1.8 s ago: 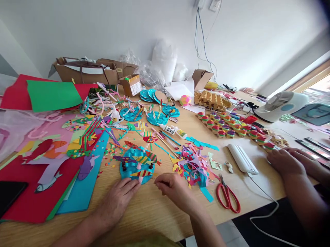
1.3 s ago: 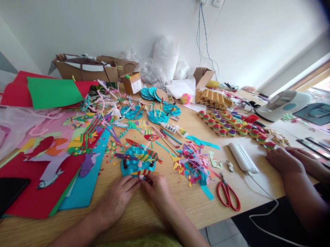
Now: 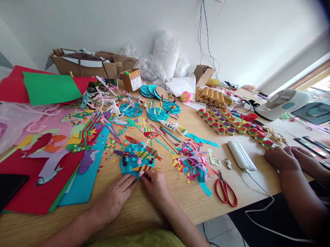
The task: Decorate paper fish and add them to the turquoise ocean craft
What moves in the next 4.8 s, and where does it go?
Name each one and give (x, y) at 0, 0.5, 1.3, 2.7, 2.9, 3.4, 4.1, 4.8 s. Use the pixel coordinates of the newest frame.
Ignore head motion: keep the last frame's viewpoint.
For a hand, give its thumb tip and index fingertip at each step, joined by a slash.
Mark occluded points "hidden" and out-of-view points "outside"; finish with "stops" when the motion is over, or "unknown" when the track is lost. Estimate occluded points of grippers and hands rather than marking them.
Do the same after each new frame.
striped paper fish with yellow tail: (143, 169) (142, 170) (143, 169) (142, 176) (142, 175) (141, 172) (142, 170) (143, 169)
left hand: (124, 189)/(140, 182) (121, 189)/(141, 180) (122, 189)/(140, 181) (132, 187)/(140, 180) (133, 186)/(141, 180) (131, 187)/(140, 180) (126, 190)/(141, 183) (119, 195)/(132, 191)
right hand: (143, 176)/(139, 180) (143, 176)/(140, 180) (145, 177)/(140, 177) (143, 176)/(139, 178) (142, 178)/(138, 177) (141, 177)/(138, 178) (143, 176)/(140, 178) (160, 170)/(156, 168)

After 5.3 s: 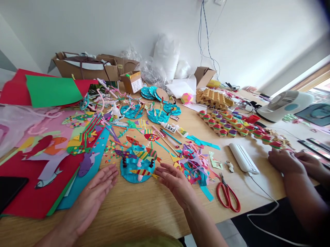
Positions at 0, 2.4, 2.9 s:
round turquoise ocean craft: (138, 164) (139, 156) (129, 155)
striped paper fish with yellow tail: (143, 173) (143, 167) (133, 166)
left hand: (113, 176)/(114, 167) (111, 164)/(110, 155) (113, 160)/(110, 154)
right hand: (161, 172)/(160, 165) (158, 158)/(156, 154) (149, 153)/(146, 149)

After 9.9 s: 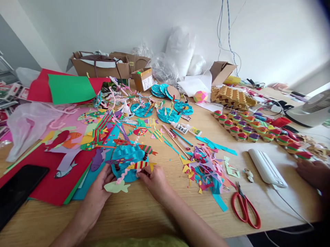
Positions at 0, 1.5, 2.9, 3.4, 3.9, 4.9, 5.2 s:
right hand: (138, 173)/(138, 178) (140, 173)/(137, 175) (136, 173)/(137, 175) (136, 172)/(133, 171) (137, 172)/(134, 172) (137, 174)/(135, 172) (138, 174)/(137, 171)

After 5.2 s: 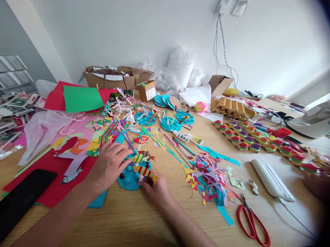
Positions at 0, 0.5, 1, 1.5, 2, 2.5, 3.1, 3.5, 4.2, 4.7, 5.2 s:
striped paper fish with yellow tail: (145, 172) (145, 172) (144, 170) (144, 170) (144, 170) (144, 170) (147, 168) (146, 172) (140, 179) (141, 177) (141, 176)
left hand: (130, 157)/(133, 154) (122, 157)/(124, 156) (115, 163)/(119, 159) (123, 162)/(126, 159) (123, 162)/(125, 163) (123, 163)/(126, 157) (126, 192)/(135, 190) (130, 193)/(141, 187) (130, 193)/(140, 186) (129, 192)/(140, 186) (124, 198)/(139, 189)
right hand: (142, 182)/(141, 178) (149, 184)/(146, 181) (149, 159)/(145, 155) (140, 158)/(136, 157) (140, 157)/(137, 157) (138, 154)/(136, 153) (159, 177)/(159, 179) (140, 181)/(140, 182) stops

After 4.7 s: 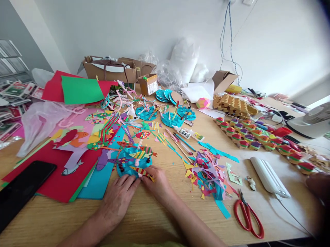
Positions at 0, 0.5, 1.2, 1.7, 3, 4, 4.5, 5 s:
round turquoise ocean craft: (134, 163) (134, 163) (134, 163) (134, 163) (142, 158) (146, 153) stops
striped paper fish with yellow tail: (141, 172) (142, 171) (143, 169) (142, 168) (151, 160) (156, 154) stops
left hand: (129, 186)/(140, 180) (124, 191)/(139, 183) (125, 191)/(138, 183) (114, 196)/(121, 187) (129, 175)/(131, 168) (131, 175)/(142, 168) (139, 175)/(152, 167) (139, 174)/(154, 166)
right hand: (141, 176)/(140, 179) (141, 176)/(139, 178) (144, 176)/(141, 176) (156, 169)/(153, 165) (161, 163)/(155, 159) (167, 164)/(162, 162) (163, 171)/(156, 170) (162, 166)/(157, 166)

